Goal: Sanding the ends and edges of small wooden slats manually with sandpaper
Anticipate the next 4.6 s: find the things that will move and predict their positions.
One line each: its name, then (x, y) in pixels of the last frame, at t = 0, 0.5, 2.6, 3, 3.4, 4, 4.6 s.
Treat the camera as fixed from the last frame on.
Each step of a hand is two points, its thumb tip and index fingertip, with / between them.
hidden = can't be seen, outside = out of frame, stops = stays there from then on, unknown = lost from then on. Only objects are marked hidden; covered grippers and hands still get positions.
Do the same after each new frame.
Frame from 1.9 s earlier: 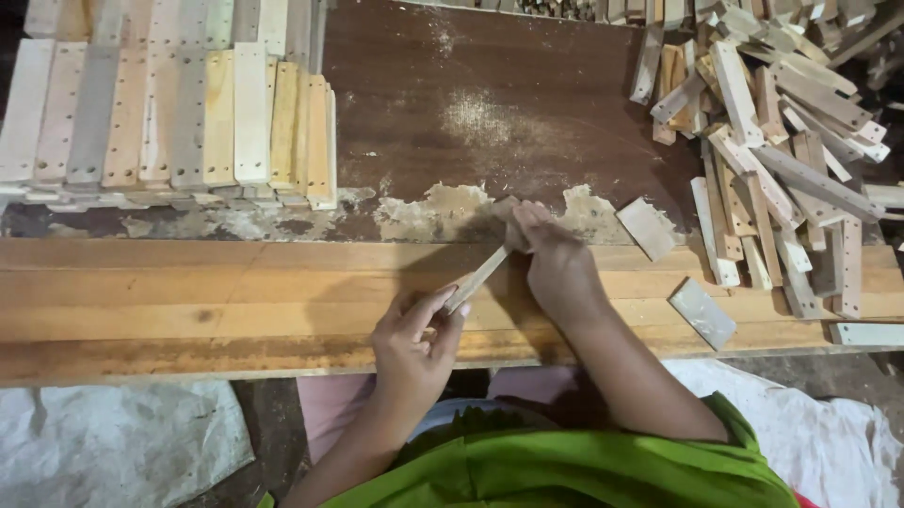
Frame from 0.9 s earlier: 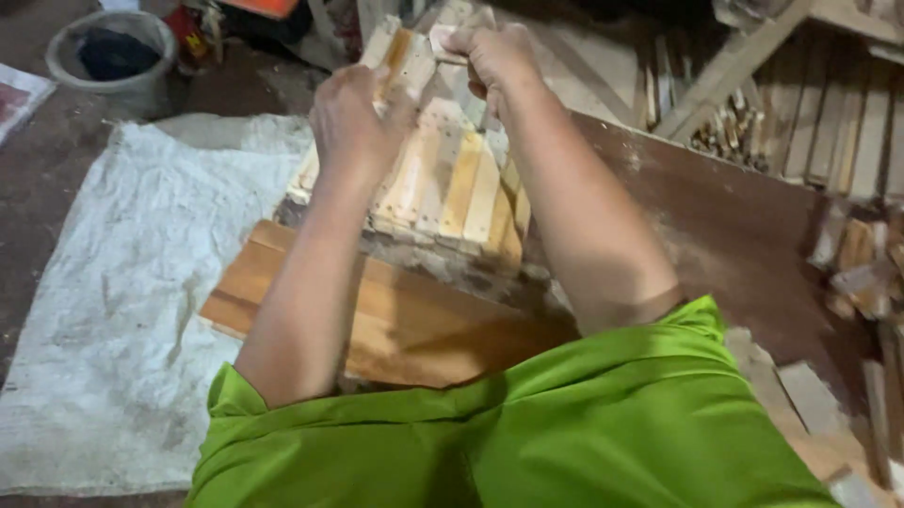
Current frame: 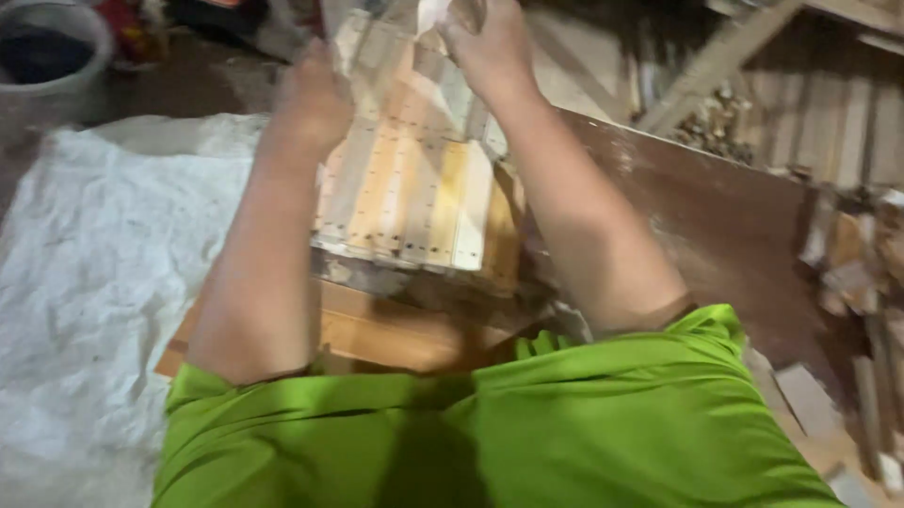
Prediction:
grey drilled wooden slat: (818, 229) hidden (706, 425) (696, 422) (698, 427) (697, 414) (691, 420)
folded piece of sandpaper: (436, 17) (780, 230) (688, 367) (677, 361) (666, 355) (627, 397) (684, 360)
left hand: (337, 83)/(339, 60) (727, 256)/(716, 240) (640, 447)/(617, 371) (630, 446)/(607, 364) (636, 449)/(609, 366) (621, 448)/(598, 363) (631, 440)/(629, 411)
right hand: (447, 28)/outside (777, 250)/(799, 242) (713, 403)/(706, 359) (698, 403)/(692, 353) (702, 397)/(684, 351) (640, 438)/(634, 385) (699, 391)/(684, 359)

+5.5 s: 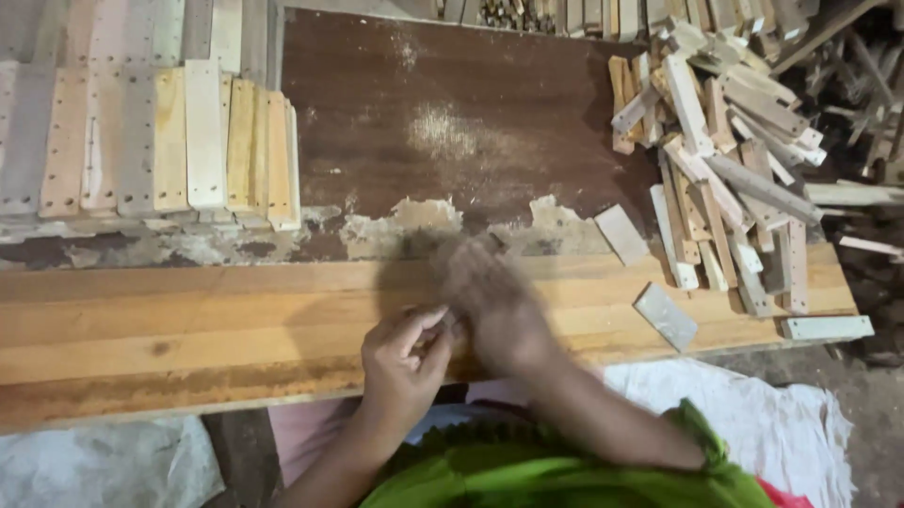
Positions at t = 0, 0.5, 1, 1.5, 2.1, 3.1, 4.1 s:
grey drilled wooden slat: (468, 285) (475, 294) (483, 288) (487, 289) (478, 294) (476, 290) (137, 55)
folded piece of sandpaper: (455, 258) (431, 304) (520, 239) (452, 296) (467, 264) (441, 303) (208, 14)
left hand: (449, 338)/(444, 315) (449, 338)/(447, 316) (468, 326)/(432, 275) (454, 339)/(410, 271) (456, 345)/(413, 278) (449, 335)/(439, 322) (162, 149)/(114, 118)
right hand: (483, 317)/(465, 267) (465, 318)/(444, 284) (529, 302)/(507, 259) (483, 341)/(463, 285) (486, 309)/(474, 266) (471, 331)/(450, 292) (179, 17)/(208, 13)

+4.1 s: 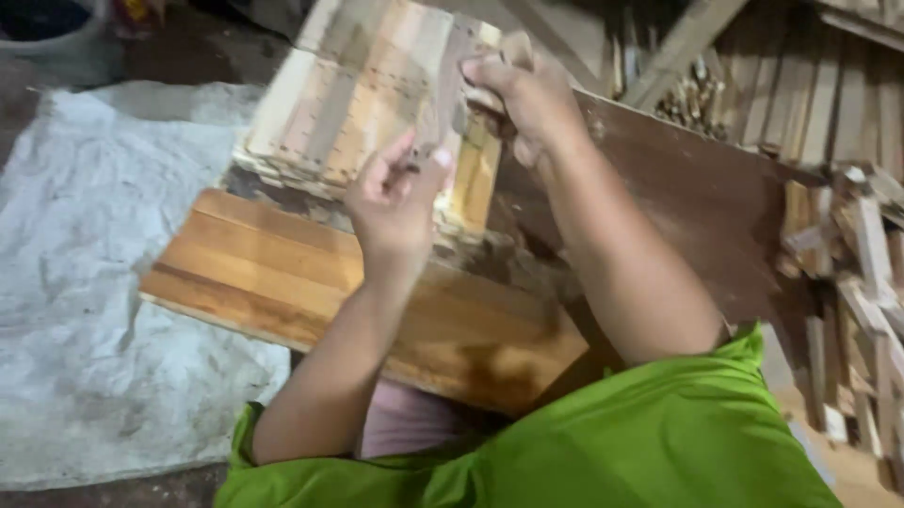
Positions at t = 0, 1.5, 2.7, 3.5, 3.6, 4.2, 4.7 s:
grey-brown drilled wooden slat: (809, 238) hidden (682, 339) (650, 347) (660, 337) (640, 334) (642, 341)
folded piece of sandpaper: (497, 73) (752, 143) (655, 323) (650, 309) (591, 338) (622, 303) (645, 308)
left hand: (444, 164)/(410, 131) (658, 174)/(672, 145) (620, 364)/(601, 296) (599, 374)/(577, 295) stops
right hand: (476, 71)/(497, 72) (758, 169)/(800, 117) (635, 352)/(635, 328) (655, 346)/(644, 297) (617, 382)/(601, 319) (615, 349)/(619, 296) (651, 308)/(640, 290)

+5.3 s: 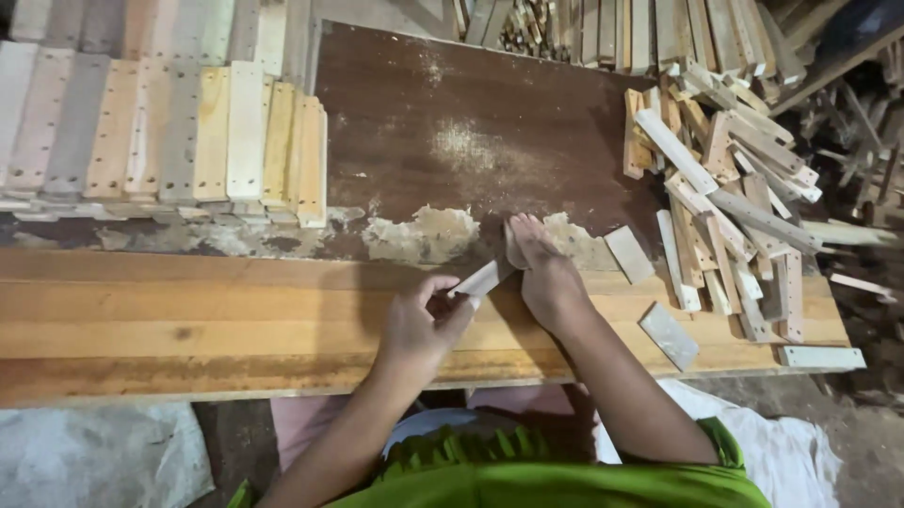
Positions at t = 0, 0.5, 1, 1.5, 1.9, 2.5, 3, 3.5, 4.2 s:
folded piece of sandpaper: (518, 243) (505, 251) (460, 310) (493, 259) (525, 257) (460, 312) (485, 260) (513, 238) (517, 238)
left hand: (474, 309)/(458, 285) (464, 323)/(456, 306) (458, 323)/(460, 305) (464, 330)/(467, 314) (476, 313)/(452, 275) (463, 305)/(441, 289) (465, 326)/(433, 291) (470, 315)/(435, 285) (471, 322)/(460, 322)
right hand: (529, 260)/(512, 219) (521, 292)/(497, 245) (477, 327)/(462, 276) (498, 297)/(480, 257) (539, 282)/(520, 242) (484, 323)/(453, 289) (489, 293)/(475, 278) (518, 260)/(507, 236) (525, 259)/(507, 225)

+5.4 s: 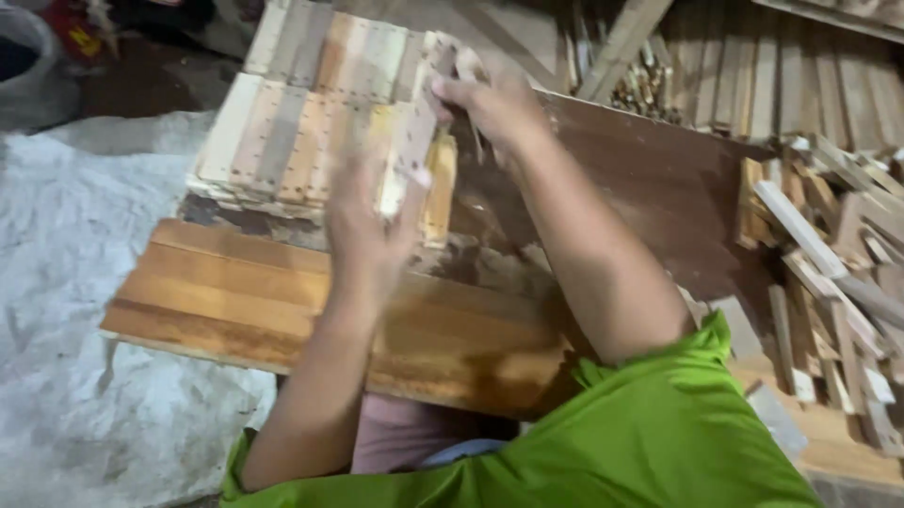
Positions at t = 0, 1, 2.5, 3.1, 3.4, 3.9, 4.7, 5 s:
peach drilled wooden slat: (849, 226) (849, 226) (849, 226) (845, 223) (840, 233) (824, 248) (825, 241) (872, 228)
loose heap of wooden slats: (840, 275) (840, 275) (814, 280) (808, 274) (799, 274) (776, 273) (790, 270) (807, 268)
left hand: (418, 186)/(389, 138) (353, 135)/(312, 103) (833, 172)/(820, 165) (830, 180)/(823, 175) (818, 193)/(792, 190) (756, 207)/(732, 202) (748, 191)/(741, 186) (760, 194)/(803, 187)

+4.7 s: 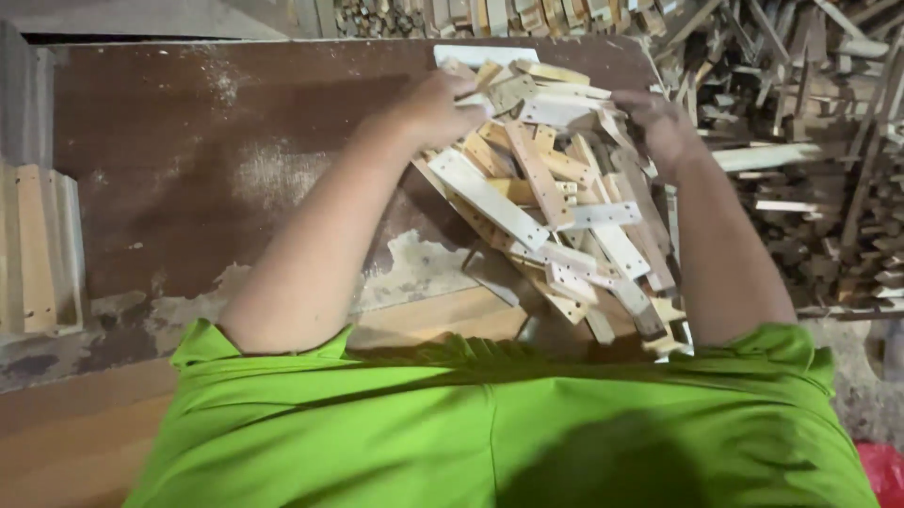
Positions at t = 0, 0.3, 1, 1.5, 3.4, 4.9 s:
peach drilled wooden slat: (538, 174) (538, 164) (401, 382) (337, 413) (337, 405) (326, 416)
folded piece of sandpaper: hidden hidden (501, 306) (365, 349) (320, 394) (367, 322)
left hand: (474, 114)/(474, 105) (473, 121)/(520, 96) (391, 363)/(406, 371) (326, 470)/(297, 420) (284, 495)/(274, 466) (284, 490)/(264, 480)
right hand: (639, 113)/(615, 96) (777, 68)/(800, 30) (516, 309)/(504, 297) (394, 361)/(358, 333) (366, 421)/(319, 373) (394, 348)/(354, 311)

